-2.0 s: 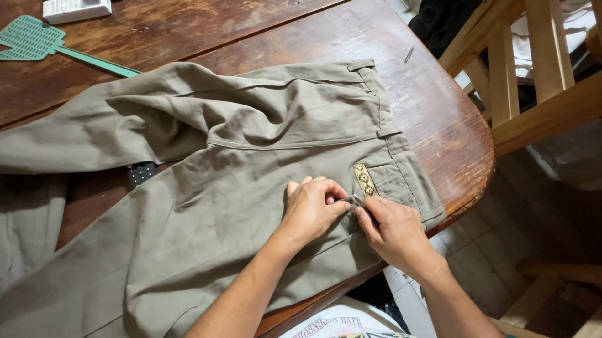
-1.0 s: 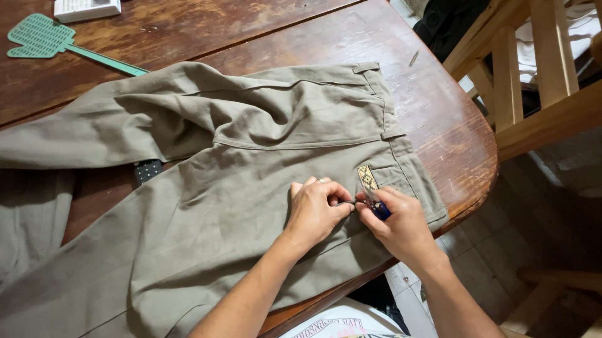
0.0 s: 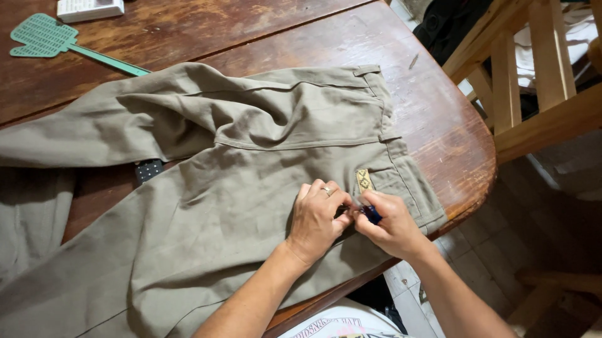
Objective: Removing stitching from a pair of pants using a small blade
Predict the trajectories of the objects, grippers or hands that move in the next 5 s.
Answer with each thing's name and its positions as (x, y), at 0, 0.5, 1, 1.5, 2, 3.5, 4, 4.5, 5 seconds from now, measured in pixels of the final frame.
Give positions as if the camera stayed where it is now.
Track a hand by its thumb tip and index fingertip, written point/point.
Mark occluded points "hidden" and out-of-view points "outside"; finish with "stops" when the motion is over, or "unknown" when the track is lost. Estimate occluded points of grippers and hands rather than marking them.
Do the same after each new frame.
left hand: (354, 211)/(348, 211) (348, 207)/(347, 203) (345, 206)/(344, 203) (346, 206)/(343, 203) (345, 205)/(344, 205) (343, 206)/(345, 203) (343, 205)/(343, 201) (350, 205)/(349, 201) (348, 204)/(348, 200)
right hand: (355, 215)/(364, 217) (371, 219)/(381, 233) (356, 215)/(369, 225) (356, 215)/(368, 224) (355, 217)/(366, 225) (347, 204)/(365, 217) (341, 237)/(354, 241) (358, 208)/(360, 196) (353, 208)/(358, 199)

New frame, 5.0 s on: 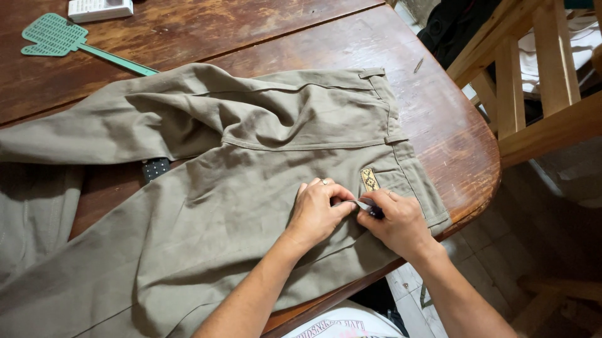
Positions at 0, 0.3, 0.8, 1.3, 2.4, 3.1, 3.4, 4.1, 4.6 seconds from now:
small blue-handled thread snips: (372, 210) (375, 241) (408, 199) (406, 190) (392, 208) (386, 208) (383, 205) (379, 204) (377, 206)
khaki pants with patterned pocket trim: (238, 177) (240, 178) (239, 177) (242, 175) (256, 169) (247, 173) stops
left hand: (353, 205)/(352, 201) (354, 207)/(353, 202) (369, 207)/(361, 202) (372, 202)/(372, 198) (381, 202)/(377, 210) (370, 200)/(371, 203) (368, 204)/(370, 208) (369, 208)/(362, 215) (367, 207)/(362, 213)
right hand: (357, 209)/(363, 200) (350, 252)/(359, 254) (388, 205)/(397, 194) (382, 190)/(392, 186) (390, 213)/(403, 219) (380, 214)/(391, 218) (381, 213)/(392, 219) (377, 211)/(389, 216) (374, 214)/(388, 218)

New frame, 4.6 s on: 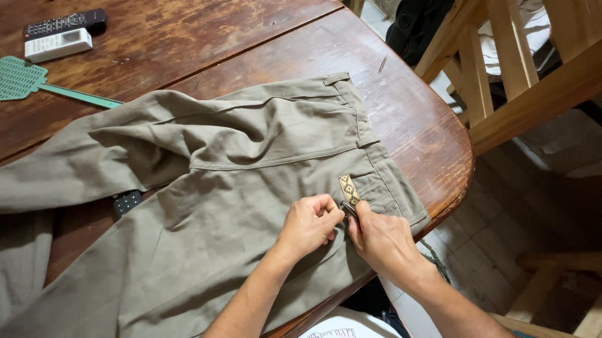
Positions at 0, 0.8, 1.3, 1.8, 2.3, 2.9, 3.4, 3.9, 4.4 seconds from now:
small blue-handled thread snips: (351, 211) (351, 209) (364, 214) (358, 219) (326, 263) (375, 218) (314, 245) (305, 254) (304, 255)
khaki pants with patterned pocket trim: (211, 200) (210, 201) (209, 200) (205, 202) (204, 204) (199, 207) (193, 209) stops
left hand: (338, 215)/(333, 222) (338, 215)/(332, 223) (327, 199)/(324, 202) (314, 232)/(305, 222) (322, 225)/(317, 218) (274, 246)/(268, 245) (267, 243)/(267, 260) (277, 244)/(271, 254) (276, 244)/(271, 254)
right hand: (350, 219)/(364, 222) (352, 219)/(365, 222) (336, 218)/(333, 207) (343, 222)/(338, 219) (307, 268)/(304, 271) (352, 223)/(348, 220) (306, 255)/(326, 269) (294, 261)/(315, 267) (294, 262)/(314, 268)

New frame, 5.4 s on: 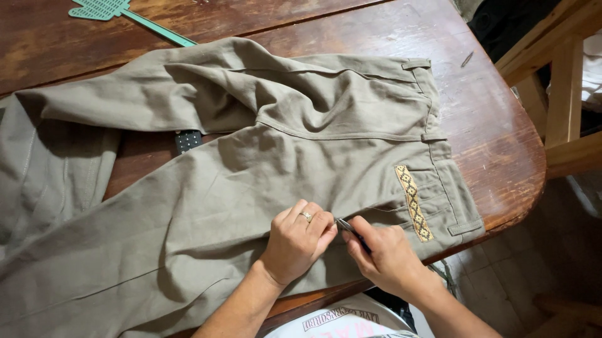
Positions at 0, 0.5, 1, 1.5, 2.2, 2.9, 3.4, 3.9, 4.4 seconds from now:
small blue-handled thread snips: (352, 231) (349, 226) (376, 210) (404, 216) (382, 218) (428, 199) (404, 201) (436, 215) (399, 199)
left hand: (332, 217)/(326, 224) (330, 215)/(328, 217) (328, 214)/(326, 222) (366, 217)/(356, 205) (361, 209)/(352, 213) (357, 210)/(353, 206) (356, 208)/(346, 209) (357, 210)/(356, 198) (349, 208)/(354, 207)
right hand: (350, 239)/(360, 242) (345, 233)/(350, 234) (367, 213)/(365, 204) (401, 220)/(381, 199) (366, 221)/(357, 234) (402, 202)/(395, 183) (374, 203)/(373, 202) (406, 227)/(403, 212) (380, 202)/(382, 191)

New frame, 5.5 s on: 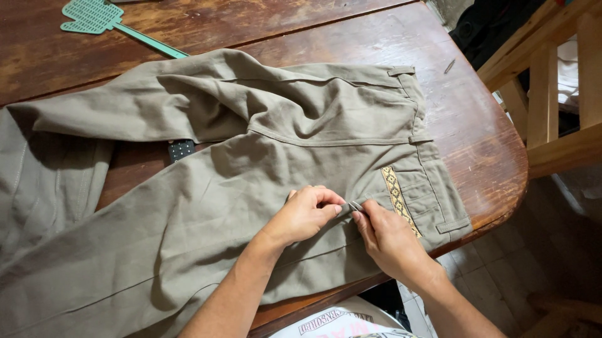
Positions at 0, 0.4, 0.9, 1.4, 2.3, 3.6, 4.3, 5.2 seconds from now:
small blue-handled thread snips: (360, 209) (383, 211) (375, 212) (377, 217) (377, 209) (311, 233) stops
khaki pants with patterned pocket trim: (255, 169) (254, 169) (255, 169) (254, 172) (255, 184) stops
left hand: (336, 207)/(345, 210) (336, 211)/(341, 210) (338, 212)/(343, 210) (320, 232)/(323, 214) (303, 238)/(306, 236) (299, 234)/(305, 228) (299, 235)/(304, 231) (300, 235)/(304, 233)
right hand: (355, 217)/(369, 226) (358, 209)/(361, 190) (360, 209)/(356, 206) (366, 221)/(358, 226) (367, 202)/(364, 204) (307, 241)/(313, 249) stops

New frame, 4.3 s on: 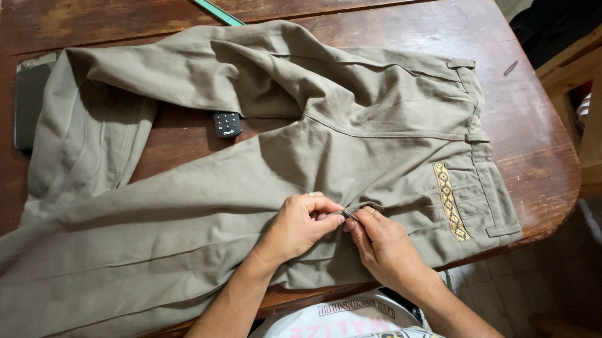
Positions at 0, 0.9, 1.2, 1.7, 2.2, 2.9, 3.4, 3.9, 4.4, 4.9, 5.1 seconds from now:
small blue-handled thread snips: (352, 216) (354, 219) (372, 217) (402, 213) (420, 227) (386, 247) (403, 222) (427, 203) (449, 204) (486, 233) (482, 229)
left hand: (341, 219)/(345, 216) (342, 219)/(346, 217) (343, 220)/(346, 218) (373, 218)/(372, 200) (380, 215)/(378, 208) (382, 222)/(372, 215) (369, 213)/(366, 215) (365, 214)/(368, 210) (349, 229)/(346, 205) (344, 225)/(344, 209) (344, 224)/(345, 211)
right hand: (349, 225)/(353, 231) (353, 226)/(353, 230) (381, 215)/(371, 220) (385, 207)/(383, 200) (404, 223)/(405, 216) (385, 248)/(367, 239) (389, 216)/(379, 225) (407, 209)/(405, 213) (428, 205)/(430, 191) (459, 233)/(460, 216) (465, 224)/(461, 222)

